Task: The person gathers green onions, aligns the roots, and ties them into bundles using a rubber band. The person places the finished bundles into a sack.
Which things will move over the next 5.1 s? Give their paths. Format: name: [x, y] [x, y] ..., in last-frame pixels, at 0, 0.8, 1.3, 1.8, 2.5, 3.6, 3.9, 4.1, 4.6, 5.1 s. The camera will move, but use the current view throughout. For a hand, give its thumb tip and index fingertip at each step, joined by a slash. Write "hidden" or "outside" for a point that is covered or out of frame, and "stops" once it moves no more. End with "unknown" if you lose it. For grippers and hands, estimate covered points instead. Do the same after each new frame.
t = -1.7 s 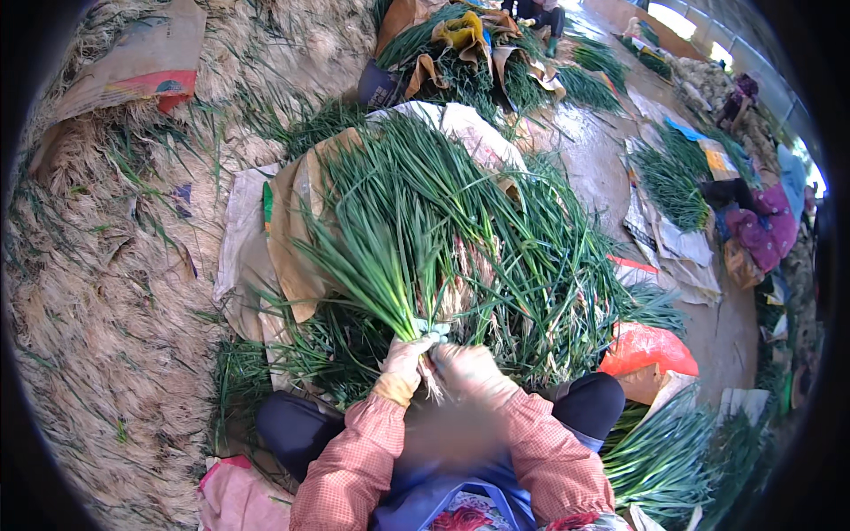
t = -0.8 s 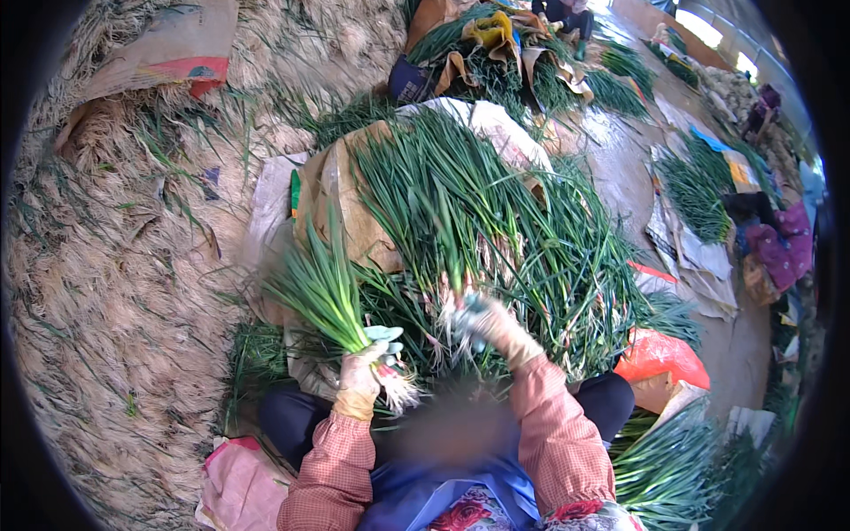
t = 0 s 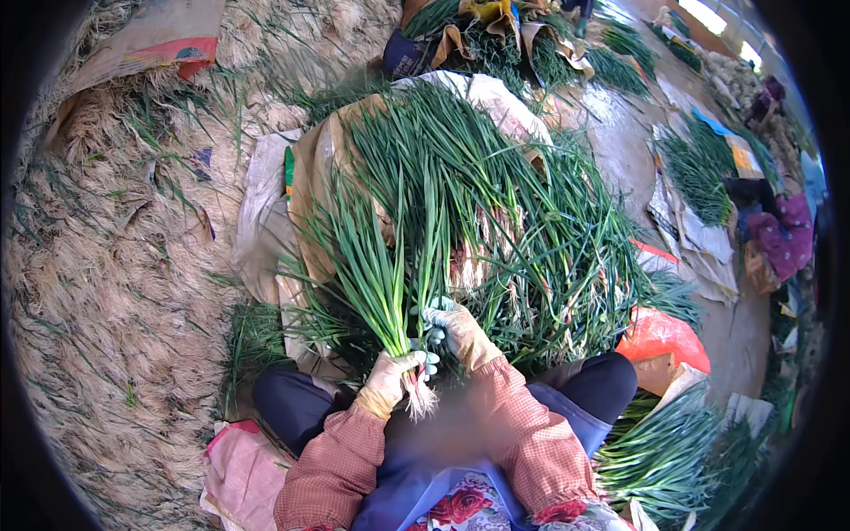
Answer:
bunch of green onions: [381, 308] [394, 311] [367, 288] [374, 286] [369, 300] [339, 272] [344, 259] [352, 252] [369, 273] [349, 284]
left hand: [419, 354]/[424, 344] [426, 364]/[428, 357] [414, 319]/[420, 303] [422, 316]/[422, 311] [414, 331]/[412, 321] [383, 307]/[385, 293] [397, 293]/[398, 280] [406, 284]/[407, 274] [401, 313]/[416, 310] [379, 317]/[389, 318]
right hand: [425, 310]/[424, 309] [416, 315]/[414, 319] [448, 262]/[469, 256] [441, 290]/[438, 293] [432, 298]/[429, 290] [445, 277]/[440, 269] [414, 244]/[445, 212] [432, 228]/[438, 226] [434, 261]/[422, 271] [437, 257]/[433, 256]

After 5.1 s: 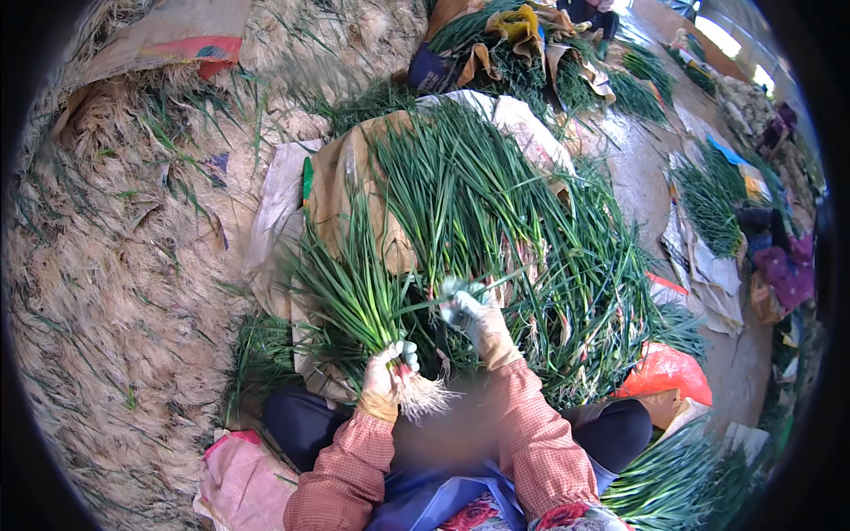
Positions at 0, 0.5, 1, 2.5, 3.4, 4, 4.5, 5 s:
bunch of green onions: [367, 308] [331, 319] [351, 291] [353, 310] [340, 295] [380, 307] [365, 323] [368, 337]
left hand: [395, 343]/[405, 345] [367, 344]/[369, 339] [399, 322]/[401, 316] [394, 348]/[400, 326] [384, 324]/[386, 314] [420, 351]/[417, 348] [403, 364]/[407, 356] [395, 375]/[409, 375]
right hand: [460, 288]/[455, 286] [434, 292]/[430, 294] [425, 320]/[435, 311] [414, 372]/[410, 363] [460, 303]/[461, 302] [423, 310]/[422, 311] [406, 340]/[403, 343] [395, 335]/[398, 347]

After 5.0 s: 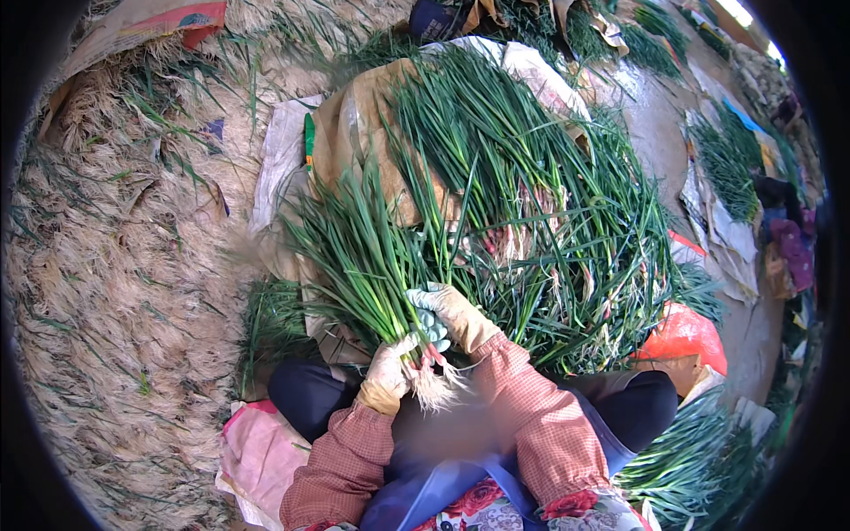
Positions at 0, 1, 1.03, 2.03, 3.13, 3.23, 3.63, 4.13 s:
bunch of green onions: [381, 295] [390, 280] [391, 280] [384, 290] [373, 238] [382, 242] [403, 257] [401, 273]
left hand: [411, 334]/[425, 334] [425, 314]/[436, 313] [427, 313]/[438, 314] [414, 327]/[424, 321] [416, 279]/[425, 257] [418, 281]/[425, 266] [439, 299]/[445, 295] [441, 321]/[443, 315]
right hand: [410, 291]/[413, 304] [446, 288]/[449, 281] [450, 292]/[455, 282] [427, 288]/[422, 282] [485, 248]/[489, 236] [475, 261]/[481, 255] [454, 295]/[463, 276] [486, 238]/[471, 240]

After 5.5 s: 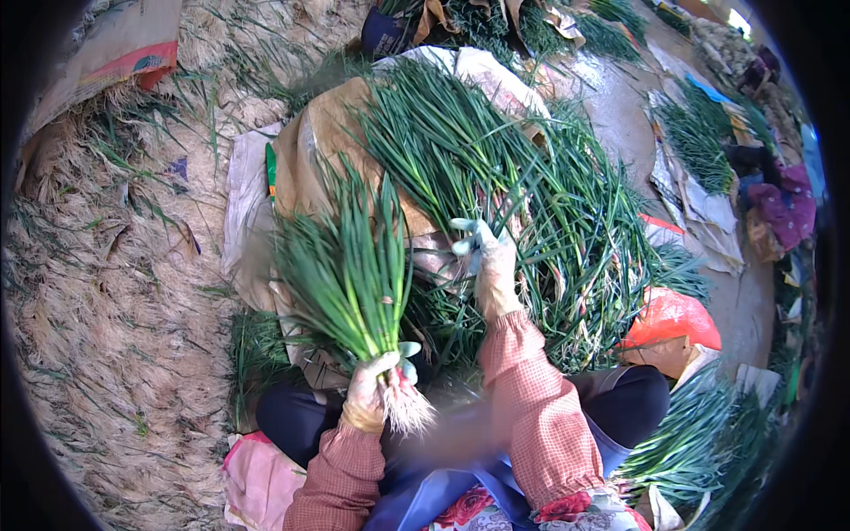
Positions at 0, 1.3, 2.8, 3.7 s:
bunch of green onions: [364, 312] [384, 286] [358, 309] [355, 281]
left hand: [392, 355]/[411, 353] [433, 327]/[441, 327] [396, 345]/[405, 350] [399, 317]/[413, 305]
right hand: [479, 220]/[463, 227] [462, 265]/[462, 258] [486, 230]/[465, 230] [445, 286]/[442, 279]

